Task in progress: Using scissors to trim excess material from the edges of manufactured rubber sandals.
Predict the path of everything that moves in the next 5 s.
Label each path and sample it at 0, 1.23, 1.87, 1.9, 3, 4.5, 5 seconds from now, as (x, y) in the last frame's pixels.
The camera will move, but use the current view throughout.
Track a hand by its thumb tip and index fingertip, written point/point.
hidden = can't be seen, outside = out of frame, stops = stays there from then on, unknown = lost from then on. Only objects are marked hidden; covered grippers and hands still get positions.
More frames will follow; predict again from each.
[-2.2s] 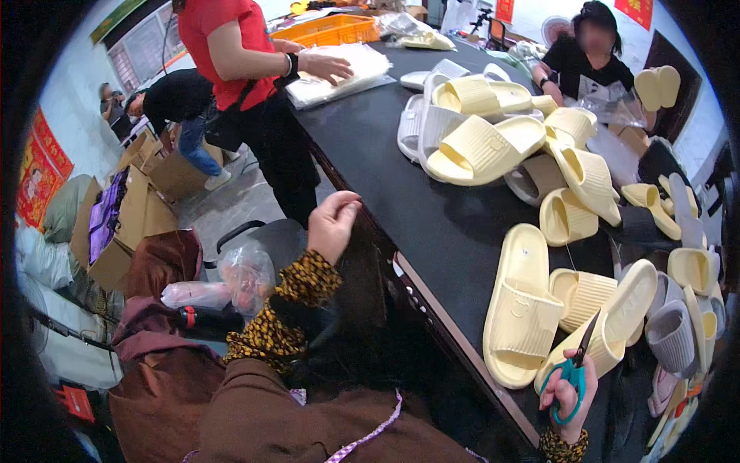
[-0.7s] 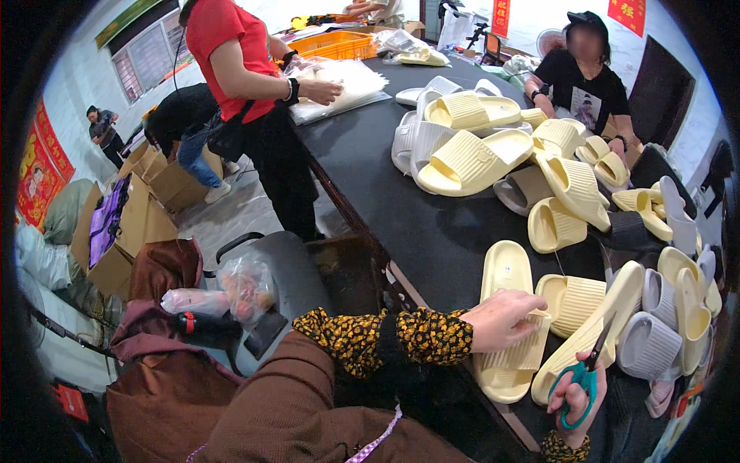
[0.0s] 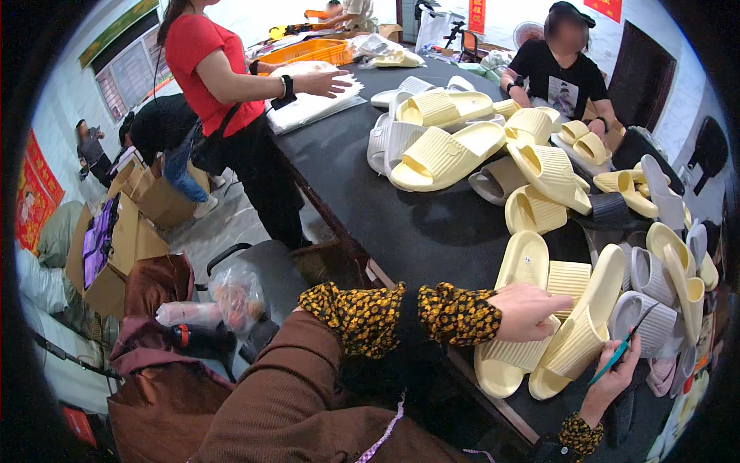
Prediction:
teal-handled scissors: (619, 351) (627, 359) (613, 369) (613, 369) (563, 331) (605, 325) (608, 320)
yellow ribbed sandal: (512, 315) (504, 341) (549, 309) (557, 307) (536, 280) (516, 351) (498, 373)
yellow ribbed sandal: (582, 324) (567, 291) (511, 221) (514, 225) (530, 216) (564, 286) (570, 301)
left hand: (548, 327)/(569, 304) (547, 334)/(554, 313) (537, 302)/(537, 255) (537, 301)/(536, 254) (509, 284)/(504, 237) (520, 331)/(531, 292) (495, 339)/(526, 299)
right hand: (615, 345)/(636, 330) (628, 345)/(641, 331) (614, 352)/(631, 335) (611, 353)/(629, 334) (555, 344)/(575, 317) (600, 326)/(621, 310) (598, 320)/(612, 300)

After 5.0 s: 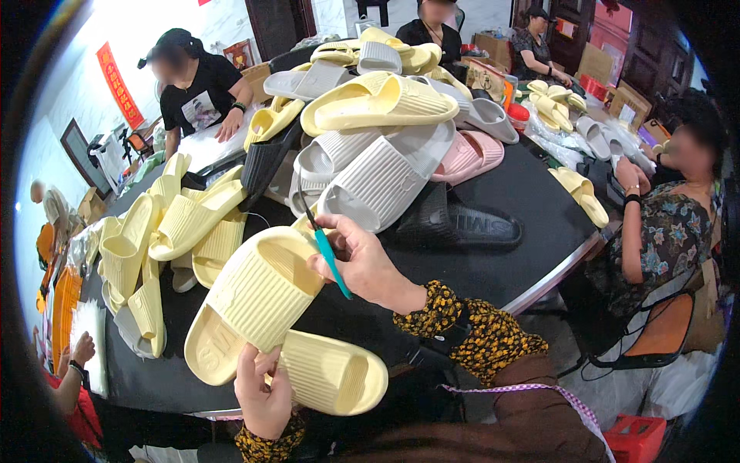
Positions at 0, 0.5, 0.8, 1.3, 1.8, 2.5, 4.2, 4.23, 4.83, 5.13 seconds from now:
teal-handled scissors: (323, 243) (365, 203) (371, 206) (359, 217) (335, 236) (341, 221) (331, 250) (330, 248) (337, 248) (343, 243)
yellow ribbed sandal: (324, 373) (254, 393) (211, 338) (235, 360) (235, 351) (225, 336) hidden hidden hidden hidden
yellow ribbed sandal: (254, 301) (278, 270) (282, 277) (279, 285) (279, 290) (274, 278) hidden hidden hidden hidden
yellow ribbed sandal: (318, 239) (318, 239) (318, 239) (318, 239) (318, 239) (318, 239) (318, 239) (318, 239) (305, 262) (322, 272)
yellow ribbed sandal: (220, 247) (220, 247) (220, 247) (220, 247) (220, 247) (220, 247) (220, 247) (220, 247) (220, 247) (237, 254)
left hand: (277, 371)/(249, 331) (231, 384)/(230, 371) (235, 379)/(229, 368) (245, 404)/(193, 355) (241, 396)/(193, 352) (229, 385)/(179, 341) (238, 107)/(244, 107) (234, 115)/(240, 116) (274, 277)/(267, 263) (289, 294)/(283, 279)
right hand: (308, 262)/(309, 227) (346, 216)/(351, 181) (354, 215)/(357, 184) (343, 231)/(345, 202) (326, 254)/(322, 224) (324, 236)/(323, 204) (313, 253)/(312, 239) (314, 251)/(312, 237) (324, 253)/(321, 240) (327, 243)/(325, 232)

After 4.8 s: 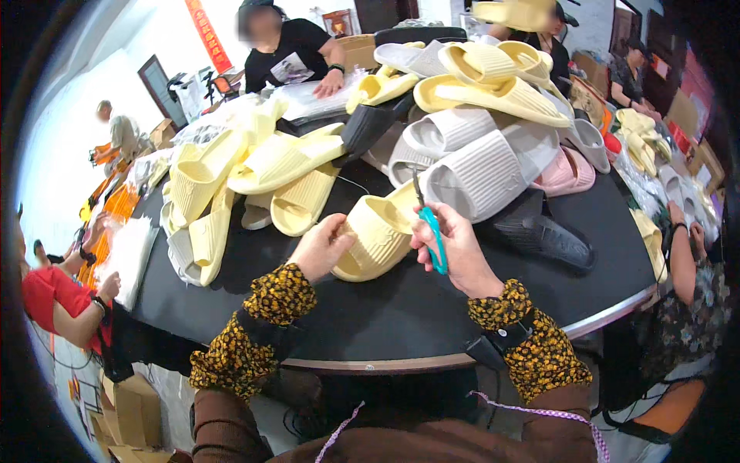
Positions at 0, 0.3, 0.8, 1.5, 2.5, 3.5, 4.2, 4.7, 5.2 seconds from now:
teal-handled scissors: (429, 225) (436, 220) (451, 211) (451, 212) (438, 220) (424, 240) (397, 262) (399, 254) (406, 248)
yellow ribbed sandal: (379, 233) (391, 245) (408, 257) (410, 259) (273, 189) (292, 225) (247, 221) (279, 214) (325, 224)
yellow ribbed sandal: (303, 200) (316, 207) (339, 242) (343, 276) (287, 286) (355, 256) (325, 235) (341, 259) (354, 294)
left hand: (351, 237)/(347, 222) (364, 257)/(361, 241) (362, 323)/(376, 291) (351, 251)/(361, 231) (249, 238)/(245, 217) (317, 275)/(287, 239) (300, 267)/(256, 236) (313, 278)/(282, 242) (335, 297)/(327, 257)
right hand: (416, 225)/(414, 212) (423, 216)/(420, 206) (436, 206)/(433, 193) (439, 205)/(433, 194) (422, 222)/(419, 200) (404, 243)/(405, 216) (391, 276)/(389, 242) (393, 270)/(393, 234) (399, 260)/(402, 227)

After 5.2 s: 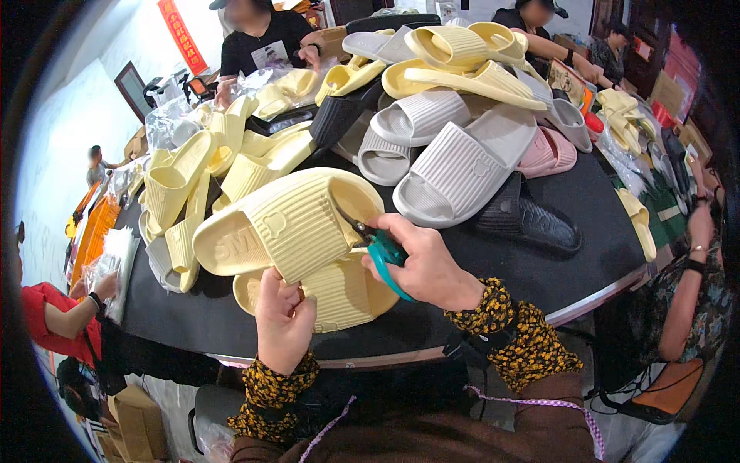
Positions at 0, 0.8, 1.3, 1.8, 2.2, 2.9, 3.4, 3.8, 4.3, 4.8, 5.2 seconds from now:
teal-handled scissors: (377, 247) (404, 220) (380, 242) hidden hidden hidden (388, 252) (400, 254) stops
yellow ribbed sandal: (291, 227) (295, 230) (262, 186) (388, 131) (521, 117) (560, 174) (547, 186) stops
yellow ribbed sandal: (330, 295) (334, 305) (309, 272) (425, 247) (550, 211) (585, 223) (572, 231) stops
left hand: (309, 301)/(296, 260) (298, 305)/(289, 262) (253, 276)/(238, 221) (361, 241)/(358, 158) (547, 183)/(529, 140) (565, 241)/(578, 198) outside outside outside outside outside
right hand: (370, 260)/(372, 224) (384, 226)/(389, 198) (366, 247)/(372, 223) (400, 228)/(373, 197) (378, 266)/(360, 241) (363, 265)/(359, 245) (376, 264)/(379, 238) (387, 267)/(387, 242) stops

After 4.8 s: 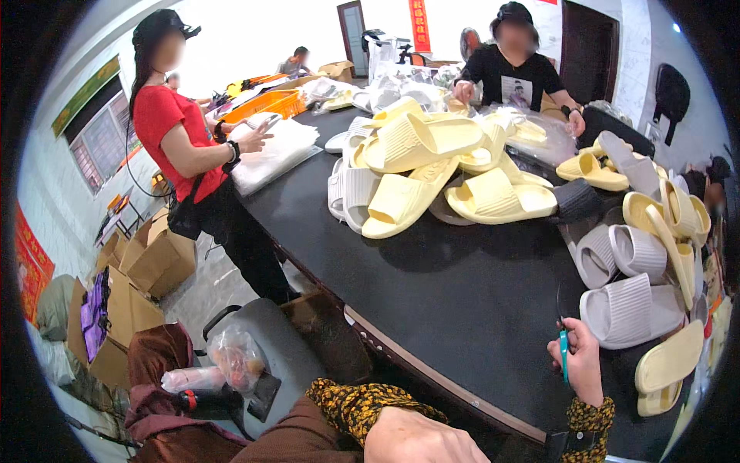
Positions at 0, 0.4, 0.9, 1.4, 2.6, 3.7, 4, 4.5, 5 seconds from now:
teal-handled scissors: (563, 341) (567, 343) (565, 317) (538, 320) (551, 321) (528, 328) (525, 328) (529, 326) (543, 314)
yellow ribbed sandal: (422, 139) (422, 139) (422, 139) (424, 142) (514, 327) stops
yellow ribbed sandal: hidden hidden hidden hidden (462, 231) (466, 220) (477, 213) (461, 235) (476, 251)
left hand: outside outside (386, 196)/(385, 186) (383, 134)/(382, 133) (447, 329)/(459, 313) (502, 252)/(499, 250) (509, 261)/(509, 260) (467, 233)/(469, 226) (492, 276)/(498, 270)
right hand: (551, 345)/(560, 327) (554, 342)/(562, 323) (553, 315)/(553, 296) (528, 321)/(528, 304) (541, 318)/(550, 293) (534, 335)/(533, 315) (530, 337)/(530, 315) (532, 335)/(534, 313) (544, 318)/(547, 298)

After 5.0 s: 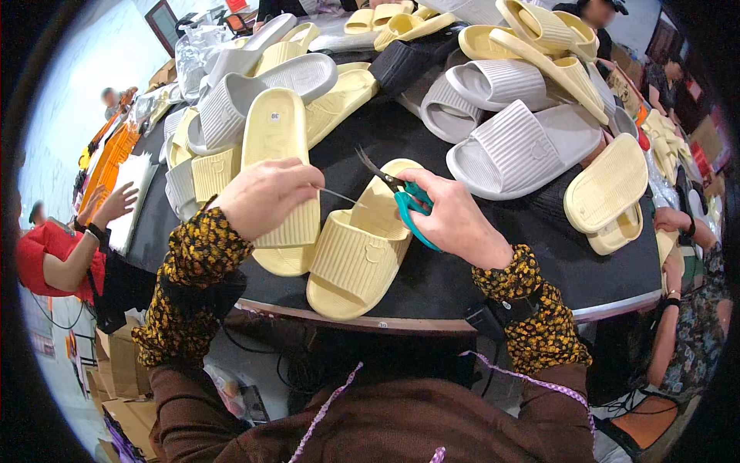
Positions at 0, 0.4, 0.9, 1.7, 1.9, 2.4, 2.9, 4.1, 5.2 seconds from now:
teal-handled scissors: (405, 199) (407, 196) (426, 184) (480, 175) (486, 169) (472, 176) (417, 207) (402, 215) (399, 218)
yellow ribbed sandal: (364, 243) (364, 243) (361, 229) (365, 162) (367, 150) (345, 165) (227, 183) (282, 165) (309, 171)
yellow ribbed sandal: (281, 179) (309, 172) (280, 194) (328, 233) (324, 214) (388, 272) (320, 188) (344, 220) (348, 240)
left hand: (313, 193)/(319, 182) (347, 237)/(355, 214) (331, 226)/(320, 217) (308, 189)/(318, 185) (329, 188)/(334, 181) (346, 218)/(361, 195) (272, 210)/(250, 175) (295, 227)/(279, 195) (303, 240)/(303, 211)
right hand: (407, 203)/(401, 179) (409, 203)/(404, 180) (415, 190)/(422, 158) (459, 164)/(470, 125) (463, 171)/(474, 130) (451, 168)/(458, 137) (408, 220)/(407, 174) (400, 228)/(401, 192) (395, 228)/(393, 190)

